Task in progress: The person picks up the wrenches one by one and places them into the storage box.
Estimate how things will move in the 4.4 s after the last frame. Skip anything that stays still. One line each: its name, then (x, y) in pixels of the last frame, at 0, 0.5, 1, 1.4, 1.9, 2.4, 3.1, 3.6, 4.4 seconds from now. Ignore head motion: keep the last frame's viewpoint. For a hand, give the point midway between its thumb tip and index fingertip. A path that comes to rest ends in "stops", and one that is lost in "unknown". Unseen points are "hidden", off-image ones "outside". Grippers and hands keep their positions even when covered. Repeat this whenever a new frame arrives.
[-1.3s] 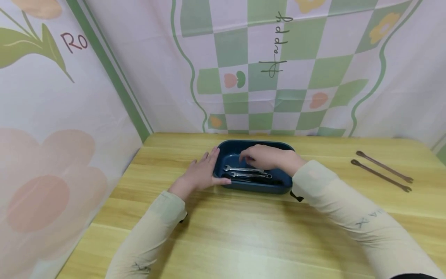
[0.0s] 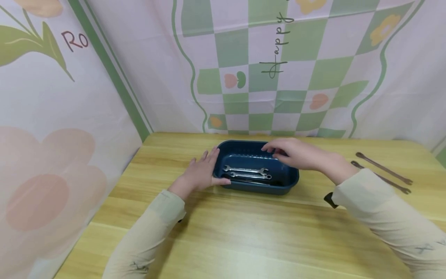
right hand: (277, 153) (295, 150) (318, 148) (332, 149) (349, 150) (363, 155) (373, 161) (374, 164) (379, 167)

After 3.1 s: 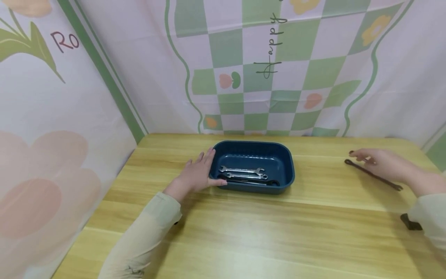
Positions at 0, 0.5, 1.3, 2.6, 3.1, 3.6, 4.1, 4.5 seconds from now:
dark purple combination wrench: (374, 174) (374, 174) (374, 174) (374, 174) (375, 171) (370, 166) (366, 165) (360, 160)
right hand: (366, 159) (368, 162) (373, 165) (372, 170) (371, 168) (365, 163) (357, 162) (355, 159)

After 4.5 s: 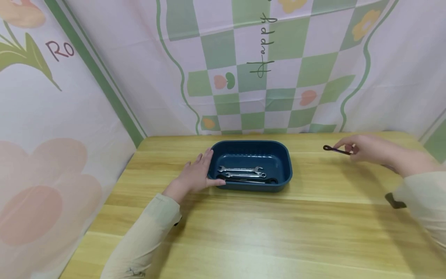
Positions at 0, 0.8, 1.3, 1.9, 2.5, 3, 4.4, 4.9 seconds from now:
dark purple combination wrench: (356, 155) (334, 149) (318, 147) (303, 145) (289, 145) (278, 149) (254, 155) (251, 159)
right hand: (352, 154) (329, 148) (315, 147) (300, 146) (286, 145) (277, 149) (257, 156) (254, 160)

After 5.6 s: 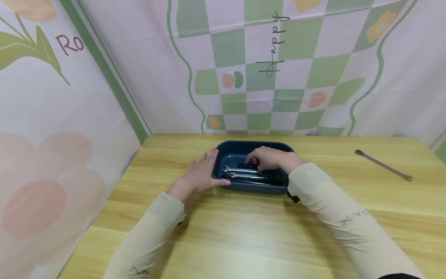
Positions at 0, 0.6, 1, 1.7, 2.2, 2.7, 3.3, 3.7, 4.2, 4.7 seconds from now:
right hand: (262, 166) (261, 165) (261, 164) (262, 163) (263, 163) (262, 159) (266, 156) (272, 152) (280, 148) (292, 145)

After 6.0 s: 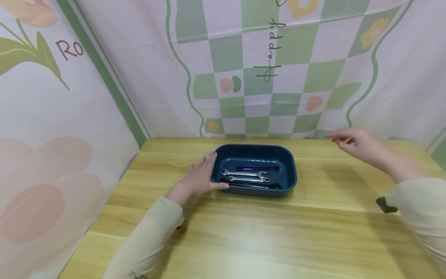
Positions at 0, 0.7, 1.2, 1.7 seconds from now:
right hand: (340, 139) (365, 145) (377, 150) (385, 156)

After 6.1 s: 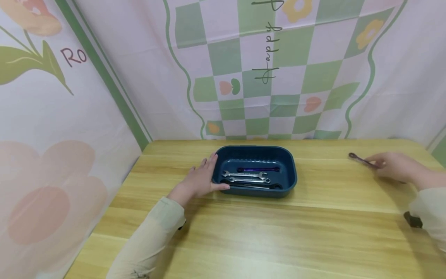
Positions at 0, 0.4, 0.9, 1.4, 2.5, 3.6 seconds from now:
metallic purple combination wrench: hidden (373, 166) (368, 163) (360, 161) (331, 153) (295, 149)

